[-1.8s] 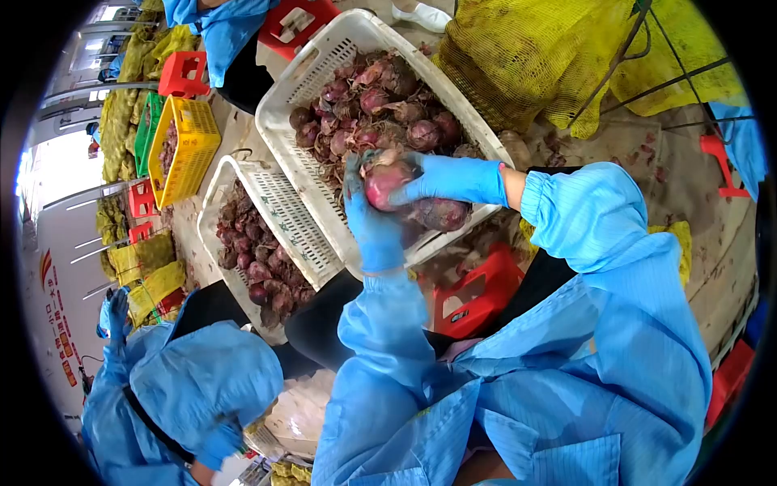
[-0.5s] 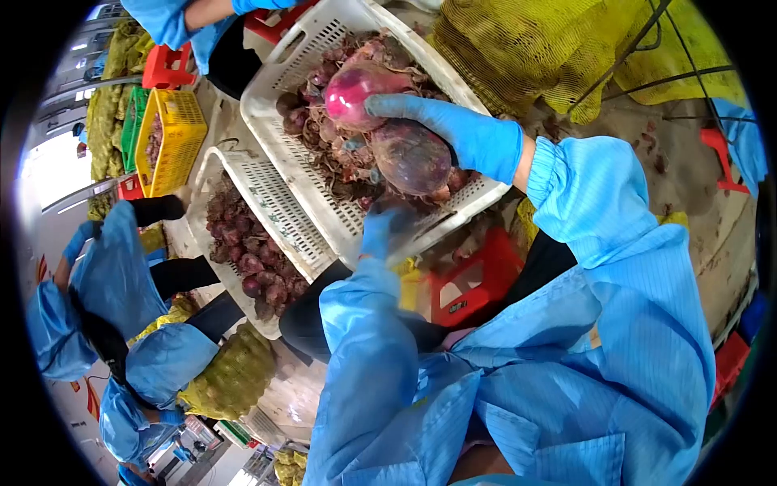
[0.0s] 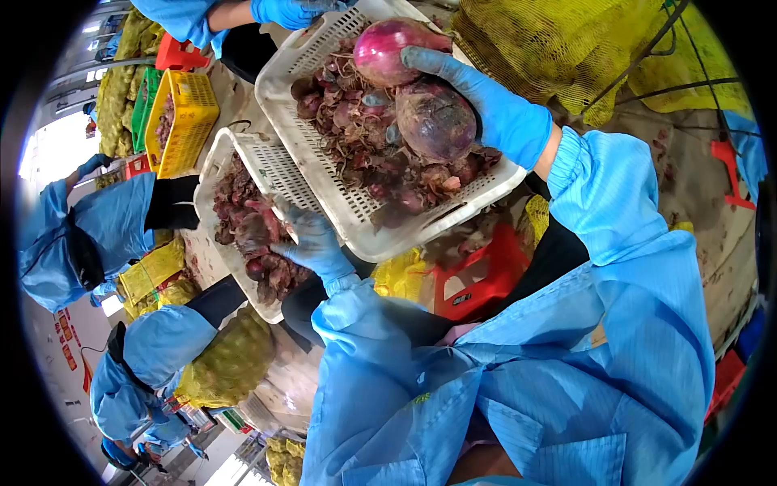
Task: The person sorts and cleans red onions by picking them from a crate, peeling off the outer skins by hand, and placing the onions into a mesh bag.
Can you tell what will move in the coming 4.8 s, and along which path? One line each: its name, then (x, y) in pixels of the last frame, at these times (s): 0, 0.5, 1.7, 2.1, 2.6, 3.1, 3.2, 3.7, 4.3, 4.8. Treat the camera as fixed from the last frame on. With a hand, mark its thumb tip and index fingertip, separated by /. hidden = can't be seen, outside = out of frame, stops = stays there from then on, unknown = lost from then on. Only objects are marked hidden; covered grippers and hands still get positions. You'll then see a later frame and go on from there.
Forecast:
shiny peeled red onion: (395, 52) (396, 48) (391, 29) (402, 24) (402, 31) (362, 117) (353, 114) (326, 97) (336, 85) outside
dark red onion: (435, 120) (436, 118) (427, 95) (439, 98) (439, 105) (404, 176) (397, 173) (361, 142) (368, 137) outside
red onion with loose skin: hidden hidden hidden (388, 183) (377, 185) (340, 179) (339, 176) (316, 144) (306, 127) (286, 121)
left hand: (281, 235)/(293, 195) (421, 200)/(407, 182) (435, 194)/(421, 176) (384, 189)/(375, 166) (337, 192)/(362, 169) (313, 185)/(325, 154) (319, 178)/(324, 148) (332, 146)/(309, 121) (313, 131)/(300, 108) (281, 124)/(281, 103)
right hand: (409, 56)/(384, 76) (410, 54)/(387, 72) (410, 33)/(383, 46) (422, 28)/(389, 43) (419, 37)/(390, 53) (362, 122)/(354, 139) (357, 124)/(348, 140) (330, 105)/(329, 113) (345, 90)/(345, 100) outside

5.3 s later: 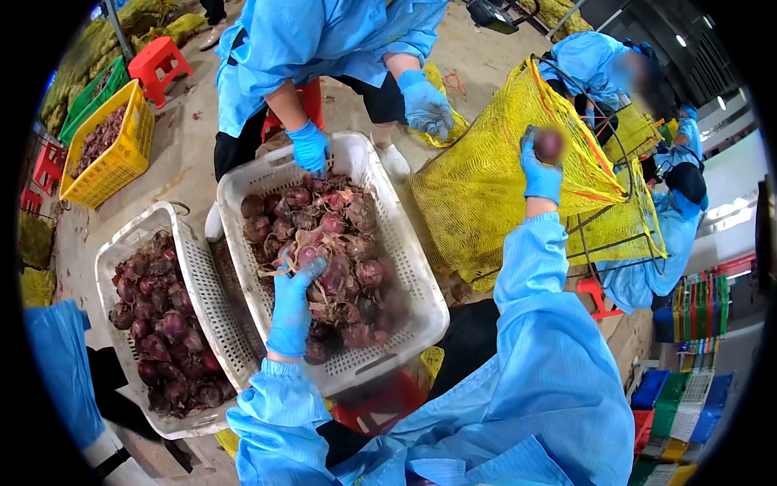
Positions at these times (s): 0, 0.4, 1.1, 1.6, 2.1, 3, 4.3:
red onion with loose skin: (314, 259) (314, 259) (341, 269) (392, 252) (549, 144) hidden hidden
left hand: (317, 264)/(304, 241) (317, 264)/(308, 241) (333, 276)/(327, 252) (322, 260)/(330, 258) (265, 246)/(281, 236) (222, 244)/(234, 230) (319, 290)/(308, 288)
right hand: (558, 153)/(543, 135) (551, 153)/(537, 138) (387, 273)/(380, 227) (412, 240)/(389, 241) (530, 148)/(563, 136) (344, 338)/(340, 335) (400, 221)/(371, 225)

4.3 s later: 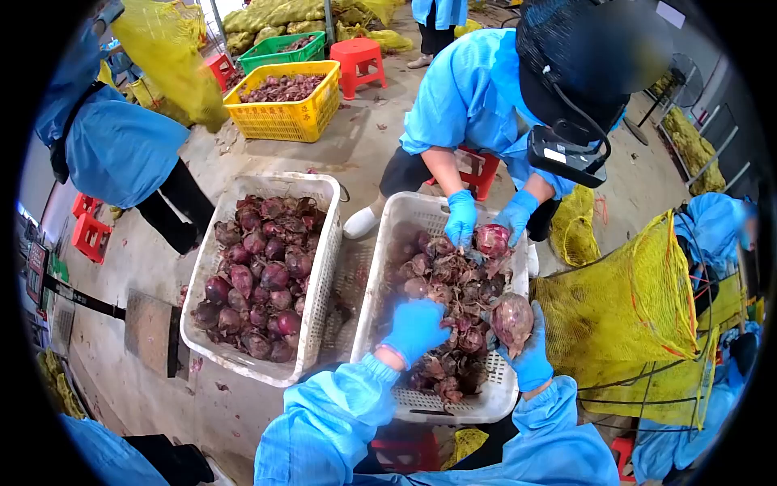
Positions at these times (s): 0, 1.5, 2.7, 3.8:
pale-skinned red onion: (512, 322) (463, 315) (464, 316) (480, 313)
left hand: (447, 326)/(438, 320) (443, 290)/(459, 298) (445, 290)/(459, 294) (464, 300)/(472, 297)
right hand: (535, 306)/(511, 299) (477, 330)/(486, 293) (474, 323)/(483, 292) (464, 331)/(477, 303)

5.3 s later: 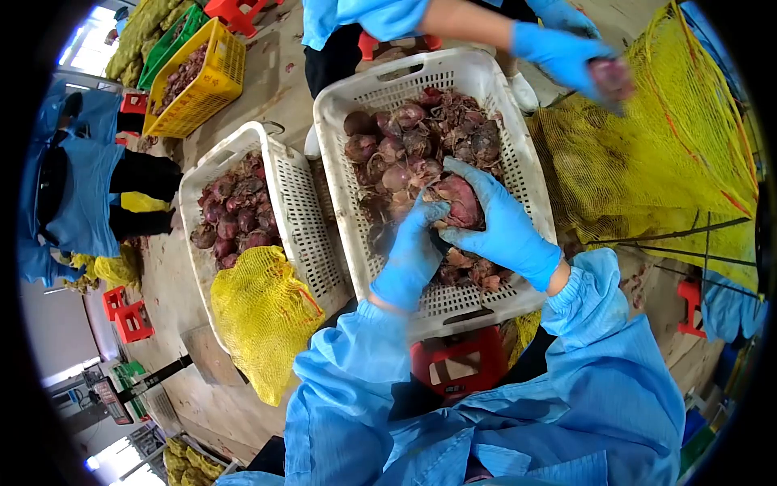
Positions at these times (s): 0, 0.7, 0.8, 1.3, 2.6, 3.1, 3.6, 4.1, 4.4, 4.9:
pale-skinned red onion: (453, 204) (452, 218) (454, 213) (500, 181) (531, 171) (535, 180) (700, 122) (677, 135) hidden hidden
left hand: (432, 204)/(447, 187) (433, 200)/(447, 193) (436, 196)/(451, 191) (277, 194)/(281, 167) (320, 353)/(314, 348) (307, 339)/(309, 326) (376, 311)/(375, 291) (388, 306)/(385, 285) (384, 287)/(378, 260) (341, 211)/(327, 183)
right hand: (446, 233)/(455, 163) (444, 247)/(461, 178) (445, 243)/(460, 174) (519, 163)/(499, 149) (559, 150)/(537, 138) (563, 158)/(540, 145) (686, 128)/(707, 110) (688, 129)/(685, 139) (653, 168)/(676, 146) (466, 251)/(453, 224)

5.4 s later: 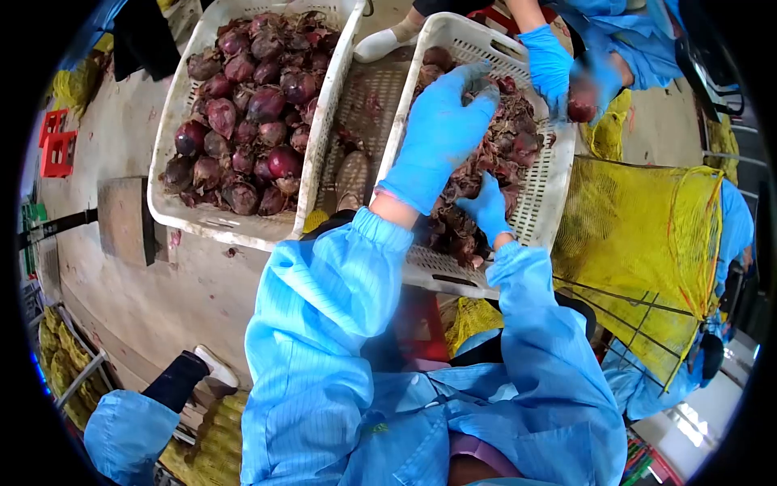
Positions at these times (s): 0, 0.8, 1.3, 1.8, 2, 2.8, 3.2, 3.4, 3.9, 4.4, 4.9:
dark unpeeled onion: hidden (554, 202) (556, 211) (499, 191) (468, 182) hidden hidden hidden hidden hidden hidden
small brownish onion: hidden hidden hidden hidden hidden (417, 156) (255, 130) (240, 136) hidden hidden hidden
large red onion: hidden hidden hidden hidden hidden hidden hidden hidden (438, 191) (426, 195) (422, 204)
left hand: (492, 92)/(482, 71) (537, 227)/(543, 175) (544, 228)/(551, 185) (572, 257)/(595, 212) (576, 241)/(599, 193) (575, 213)/(589, 175) (575, 210)/(587, 180) (543, 133)/(537, 101) (443, 47)/(444, 34) (447, 50)/(451, 37) (451, 50)/(456, 40)
right hand: (460, 198)/(485, 170) (583, 197)/(562, 177) (579, 206)/(564, 186) (558, 212)/(542, 191) (509, 192)/(483, 167) (412, 163)/(426, 144) (415, 132)/(412, 110) (441, 173)/(439, 158) (457, 204)/(463, 186) (426, 210)/(444, 177) (421, 219)/(427, 188)

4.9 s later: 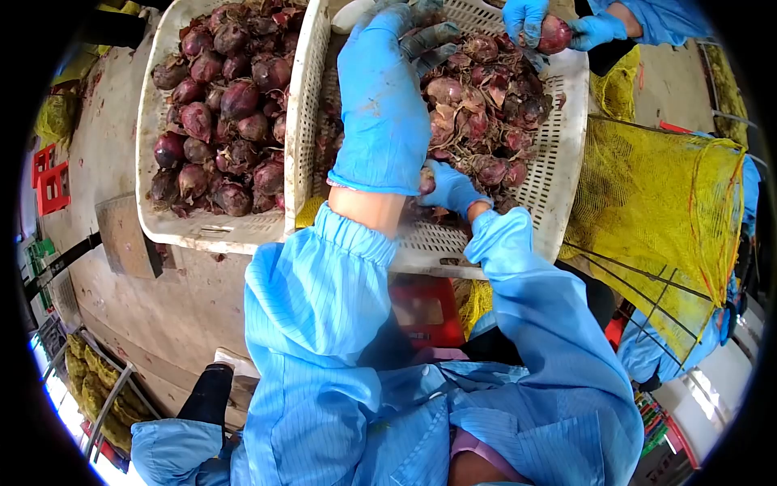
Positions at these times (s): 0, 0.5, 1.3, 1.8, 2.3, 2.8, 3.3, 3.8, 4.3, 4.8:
large red onion: (424, 181) (489, 176) (576, 174) (584, 170) (581, 170) (582, 169) (574, 168) (588, 173) (593, 176) (598, 180)
left hand: (424, 10)/outside (499, 66)/(502, 51) (573, 192)/(575, 136) (580, 192)/(582, 129) (586, 185)/(572, 127) (573, 177)/(575, 125) (565, 173)/(571, 127) (576, 176)/(575, 129) (586, 180)/(585, 132) (597, 191)/(586, 138)
right hand: (423, 198)/(427, 163) (509, 157)/(487, 154) (586, 191)/(577, 160) (611, 183)/(585, 155) (616, 177)/(587, 153) (610, 183)/(590, 154) (583, 188)/(590, 149) (611, 182)/(599, 144) (594, 198)/(604, 144) (589, 204)/(614, 156)

